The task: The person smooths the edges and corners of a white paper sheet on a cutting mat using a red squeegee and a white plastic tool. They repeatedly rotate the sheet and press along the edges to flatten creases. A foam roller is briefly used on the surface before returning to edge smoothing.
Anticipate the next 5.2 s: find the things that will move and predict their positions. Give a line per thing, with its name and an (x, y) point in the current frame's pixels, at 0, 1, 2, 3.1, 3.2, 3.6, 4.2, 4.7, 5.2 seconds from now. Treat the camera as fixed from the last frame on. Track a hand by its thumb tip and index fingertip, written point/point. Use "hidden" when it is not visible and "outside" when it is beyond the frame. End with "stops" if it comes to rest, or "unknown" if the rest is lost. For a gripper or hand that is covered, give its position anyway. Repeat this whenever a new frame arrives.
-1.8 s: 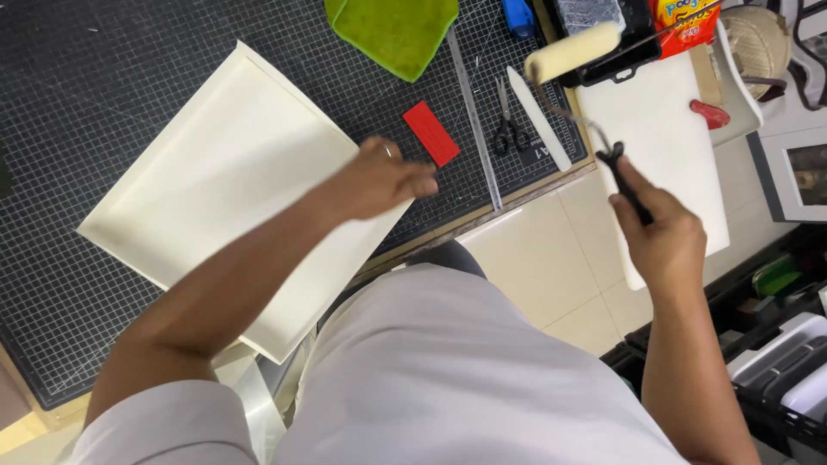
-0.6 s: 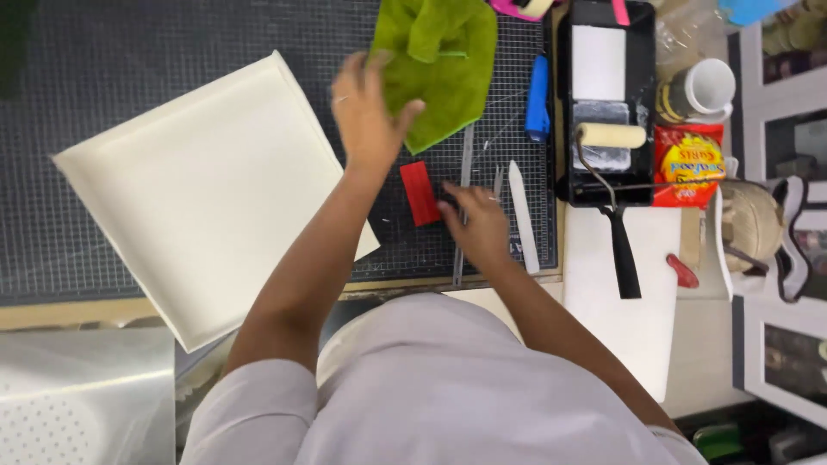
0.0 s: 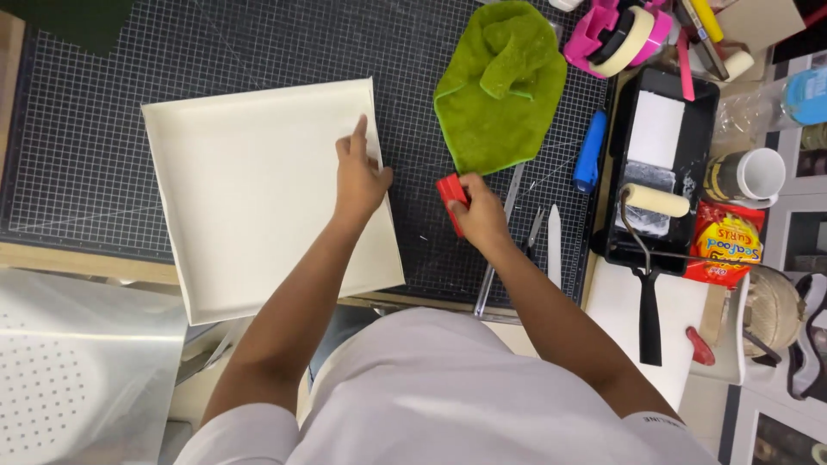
red squeegee: (454, 203) (381, 89) (383, 198) (391, 277) (391, 277) (394, 295) (443, 260) stops
white plastic bone folder: (554, 248) (554, 248) (554, 248) (554, 248) (554, 248) (554, 248) (558, 231) (582, 232) (387, 109)
left hand: (383, 174)/(360, 119) (378, 129)/(352, 92) (390, 240)/(361, 205) (384, 222)/(363, 204) (386, 231)/(364, 204) (386, 257)/(365, 218) (496, 175)/(493, 129) (512, 134)/(488, 133) (386, 199)/(342, 146)
right hand: (448, 204)/(456, 184) (376, 81)/(385, 69) (394, 204)/(385, 190) (406, 288)/(395, 271) (405, 284)/(396, 266) (413, 303)/(395, 286) (535, 264)/(549, 249) (575, 258)/(584, 254) (410, 145)/(397, 116)

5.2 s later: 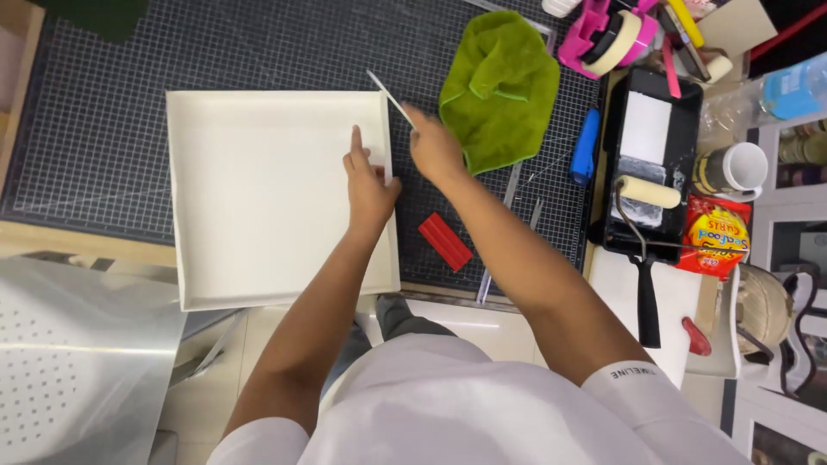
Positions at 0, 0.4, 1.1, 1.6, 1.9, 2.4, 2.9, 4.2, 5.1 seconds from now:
white paper-covered square tray: (282, 198) (284, 197) (220, 150) (241, 158) (265, 156) (261, 157) (266, 156) (266, 169) (269, 176)
white plastic bone folder: (393, 101) (395, 93) (478, 165) stops
left hand: (392, 184)/(351, 130) (393, 183)/(359, 131) (329, 241)/(326, 245) (346, 247)/(345, 245) (358, 254)/(353, 253) (361, 252)/(351, 246) (361, 248)/(353, 243) (276, 259)/(267, 263) (229, 269)/(217, 273)
right hand: (415, 133)/(403, 105) (420, 117)/(402, 90) (408, 181)/(404, 178) (372, 196)/(370, 186) (386, 214)/(386, 202) (378, 246)/(366, 246) (380, 240)/(374, 240) (310, 256)/(307, 257) (262, 261)/(264, 262)

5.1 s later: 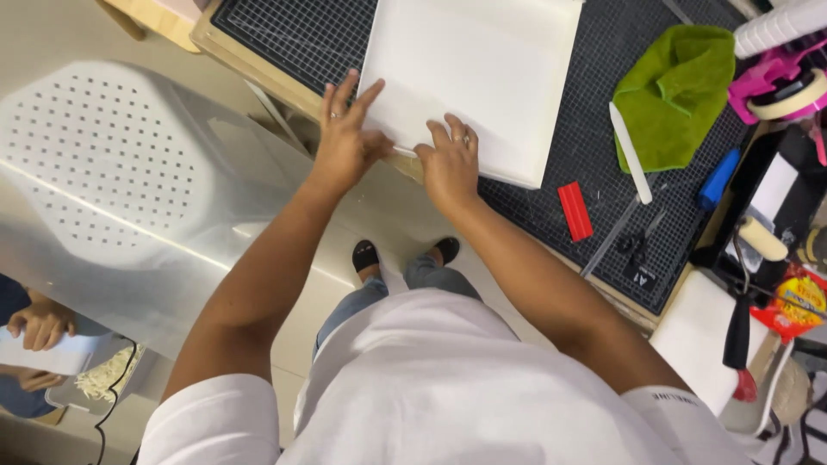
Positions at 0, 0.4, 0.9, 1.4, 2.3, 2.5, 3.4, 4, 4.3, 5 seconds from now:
white paper-covered square tray: (468, 75) (464, 69) (465, 72) (470, 58) (509, 45) (510, 50) (510, 50) (492, 53) (506, 16) outside
white plastic bone folder: (631, 152) (631, 152) (631, 152) (631, 152) (631, 152) (631, 152) (601, 153) (614, 137) (667, 124) (496, 124)
left hand: (397, 146)/(385, 145) (372, 141)/(366, 134) (366, 139)/(351, 135) (361, 136)/(354, 119) (423, 136)/(413, 109) (536, 117)/(545, 84) (616, 115)/(617, 104) (429, 28)/outside (416, 5)/outside (428, 4)/outside
right hand: (422, 152)/(421, 155) (405, 141)/(410, 115) (387, 145)/(391, 150) (525, 180)/(536, 180) (571, 165)/(575, 155) (656, 138)/(667, 121) (634, 136)/(641, 143) (626, 150)/(641, 140) (659, 136)/(668, 140) (507, 147)/(502, 142)

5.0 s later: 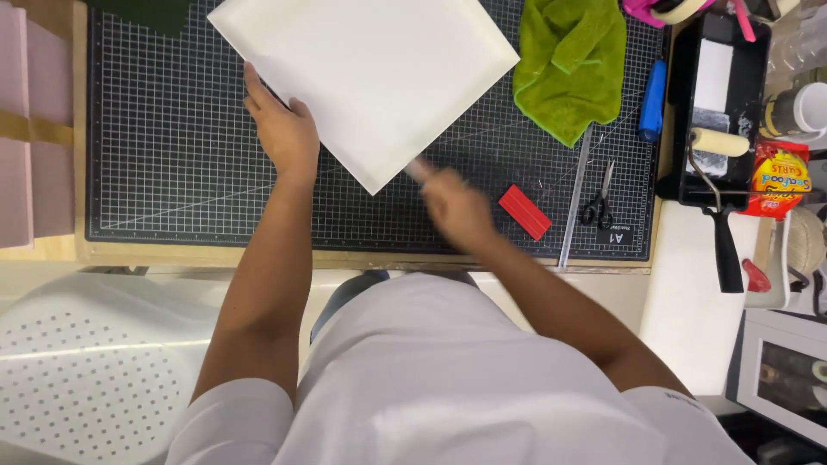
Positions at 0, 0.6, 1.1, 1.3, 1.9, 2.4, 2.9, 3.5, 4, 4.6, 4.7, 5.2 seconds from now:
white paper-covered square tray: (364, 45) (366, 47) (366, 43) (364, 43) (357, 37) (325, 26) (384, 85) (390, 80) (395, 78) (421, 73) stops
white plastic bone folder: (416, 169) (496, 107) (526, 66) (523, 69) (524, 80) (524, 91) (466, 98) (475, 68) (460, 96) (457, 104) stops
left hand: (289, 104)/(243, 68) (291, 110)/(245, 71) (289, 112)/(246, 71) (289, 112)/(246, 71) (300, 84)/(249, 83) (248, 67)/(171, 40) (314, 170)/(261, 153) (326, 178)/(281, 148) (350, 189)/(314, 165) (334, 190)/(309, 152) stops
right hand: (435, 198)/(428, 196) (506, 125)/(501, 94) (529, 99)/(533, 75) (527, 98)/(529, 72) (531, 106)/(528, 86) (531, 114)/(535, 95) (476, 121)/(475, 96) (481, 83)/(474, 71) (469, 119)/(465, 94) (466, 127)/(462, 100) (461, 135)/(455, 109) (462, 131)/(460, 102)

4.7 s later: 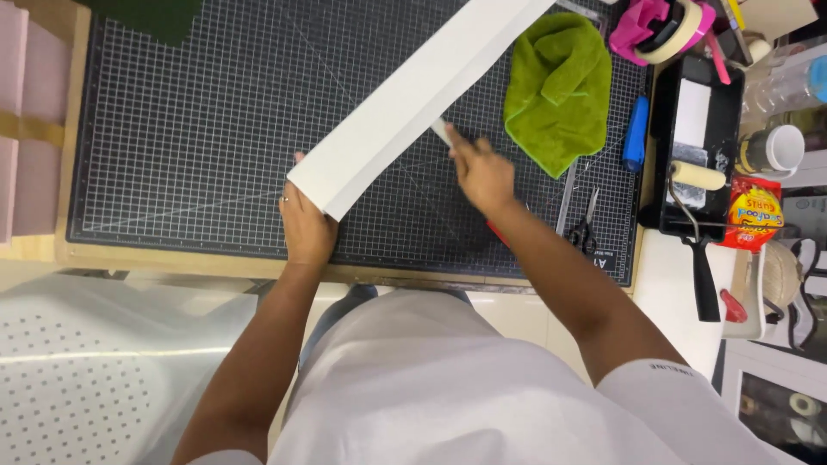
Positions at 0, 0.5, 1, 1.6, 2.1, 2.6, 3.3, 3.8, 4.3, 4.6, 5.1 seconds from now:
white plastic bone folder: (443, 132) (446, 126) (427, 142) (417, 147) (443, 121) (436, 131) (419, 147) (433, 136) (371, 193) (378, 190) (408, 159)
left hand: (325, 198)/(299, 159) (330, 196)/(297, 159) (326, 197)/(304, 162) (324, 197)/(308, 173) (323, 198)/(309, 173) (330, 197)/(311, 172) (332, 191)/(297, 157) stops
right hand: (453, 153)/(448, 127) (454, 148)/(452, 120) (438, 162)/(434, 151) (433, 171)/(428, 154) (450, 142)/(455, 129) (439, 146)/(440, 138) (431, 167)/(427, 150) (439, 158)/(439, 132) (389, 218)/(382, 199) (393, 216)/(386, 188) (413, 182)/(410, 154)

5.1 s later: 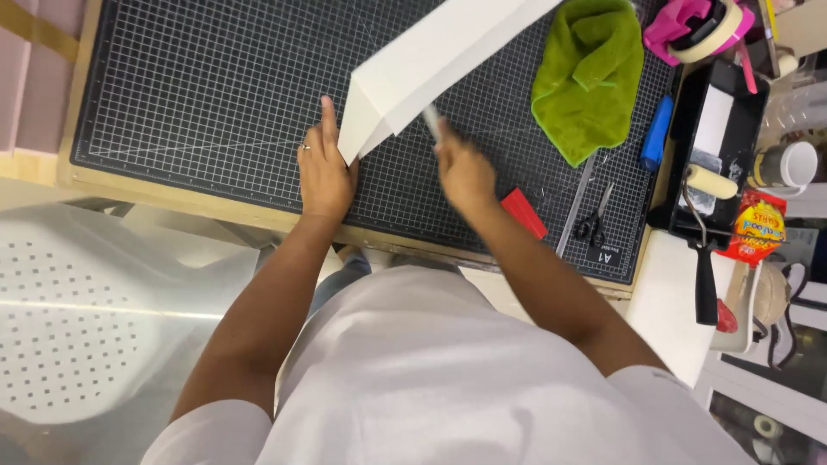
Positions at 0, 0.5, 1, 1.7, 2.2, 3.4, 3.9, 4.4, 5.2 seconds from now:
white paper-covered square tray: (452, 39) (447, 41) (452, 39) (464, 50) (432, 53) (423, 56) (429, 56) (429, 65) (423, 59)
white plastic bone folder: (433, 124) (441, 117) (393, 160) (417, 148) (374, 174) (381, 166) (377, 181) (372, 178) (376, 173)
left hand: (347, 144)/(324, 104) (347, 141)/(323, 101) (348, 141)/(325, 102) (368, 142)/(334, 100) (378, 136)/(366, 99) (380, 133)/(363, 85) stops
right hand: (436, 148)/(435, 119) (445, 140)/(443, 122) (406, 187)/(403, 167) (423, 163)/(422, 135) (387, 193)/(378, 167) (395, 188)/(384, 163) (387, 198)/(381, 169) (393, 197)/(367, 168) (384, 195)/(376, 165)

